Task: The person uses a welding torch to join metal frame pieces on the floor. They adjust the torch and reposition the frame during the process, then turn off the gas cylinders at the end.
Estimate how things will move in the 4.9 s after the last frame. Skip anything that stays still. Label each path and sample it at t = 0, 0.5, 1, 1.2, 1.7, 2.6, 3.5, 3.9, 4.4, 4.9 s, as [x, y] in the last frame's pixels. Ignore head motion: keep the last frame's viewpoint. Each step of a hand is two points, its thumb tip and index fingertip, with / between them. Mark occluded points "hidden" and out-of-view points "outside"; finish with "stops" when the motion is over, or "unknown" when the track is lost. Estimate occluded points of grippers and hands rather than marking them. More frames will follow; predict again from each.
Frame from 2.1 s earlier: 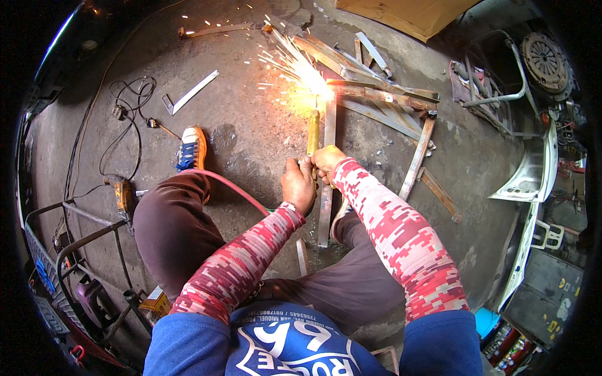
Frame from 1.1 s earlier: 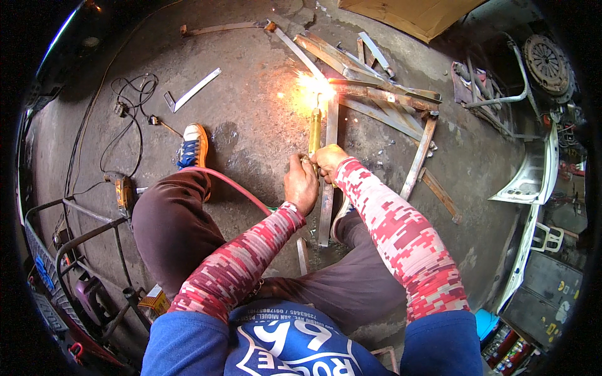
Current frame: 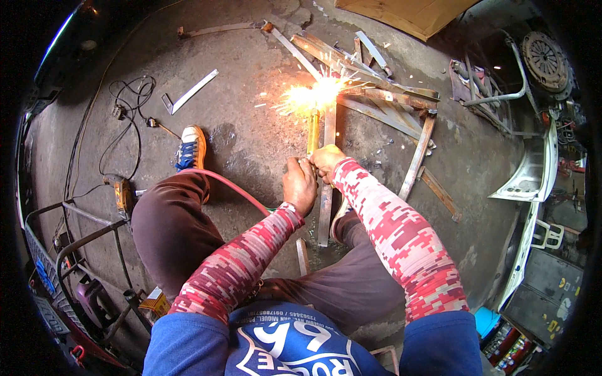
brass gas torch: [313, 132] [313, 132] [314, 131] [314, 132] [314, 132] [316, 132] [312, 132] [320, 109] [403, 181] [452, 171]
left hand: [304, 158]/[301, 164] [305, 157]/[301, 170] [305, 156]/[301, 172] [306, 156]/[301, 171] [304, 157]/[301, 168] [306, 156]/[302, 166] [301, 155]/[297, 161] [287, 151]/[291, 148] [308, 216]/[322, 192] [417, 169]/[407, 181]
right hand: [311, 156]/[310, 163] [310, 158]/[309, 164] [310, 156]/[309, 163] [310, 157]/[310, 164] [308, 155]/[310, 162] [310, 157]/[311, 163] [304, 155]/[306, 159] [295, 138]/[296, 146] [348, 228]/[354, 201] [424, 290]/[446, 269]

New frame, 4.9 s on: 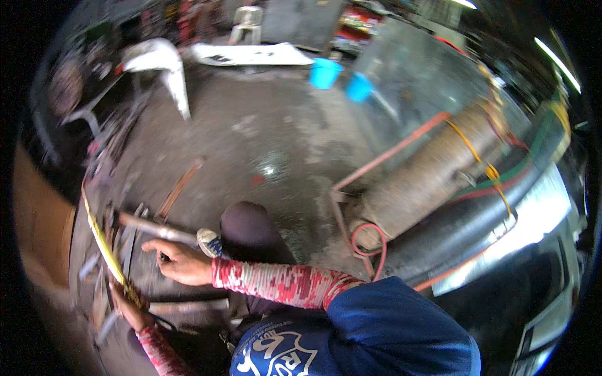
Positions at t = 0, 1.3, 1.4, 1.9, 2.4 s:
brass gas torch: [106, 250] [197, 245] [207, 255] [194, 239] [104, 205]
small yellow lighter: hidden hidden hidden [296, 183] [329, 99]
left hand: [109, 283]/[124, 281] [180, 277]/[180, 275] [189, 288]/[197, 290] [131, 282]/[147, 293] unknown
right hand: [163, 270]/[148, 250] [282, 214]/[276, 211] [286, 217]/[278, 214] [286, 168]/[282, 177] [322, 76]/[308, 83]

